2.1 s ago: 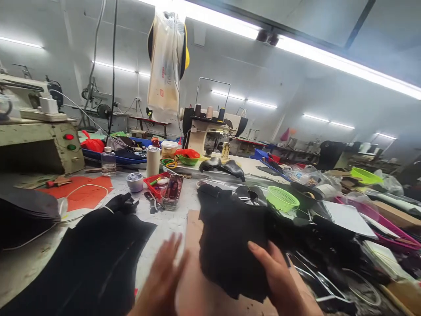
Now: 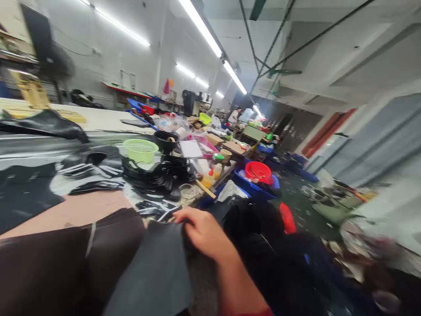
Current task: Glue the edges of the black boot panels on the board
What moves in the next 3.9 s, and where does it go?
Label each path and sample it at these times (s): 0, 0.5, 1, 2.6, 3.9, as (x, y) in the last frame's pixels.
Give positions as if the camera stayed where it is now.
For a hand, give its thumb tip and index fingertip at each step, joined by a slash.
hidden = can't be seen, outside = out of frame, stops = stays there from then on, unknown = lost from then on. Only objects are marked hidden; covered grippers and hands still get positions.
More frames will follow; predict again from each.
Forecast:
bundle of dark leather panels: (105, 268) hidden hidden (24, 315) (75, 299)

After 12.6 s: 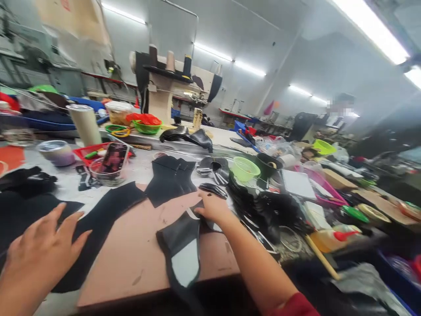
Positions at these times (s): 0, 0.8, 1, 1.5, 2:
black leather boot panel with white patches: (182, 239) (188, 223) (194, 225) (195, 231) (201, 228)
narrow black and white strip: hidden (261, 245) (261, 245) (270, 234) (210, 270)
right hand: (199, 210)/(201, 199) (272, 251)/(264, 241) (269, 249)/(261, 241) (280, 242)/(274, 242) (217, 273)/(210, 270)

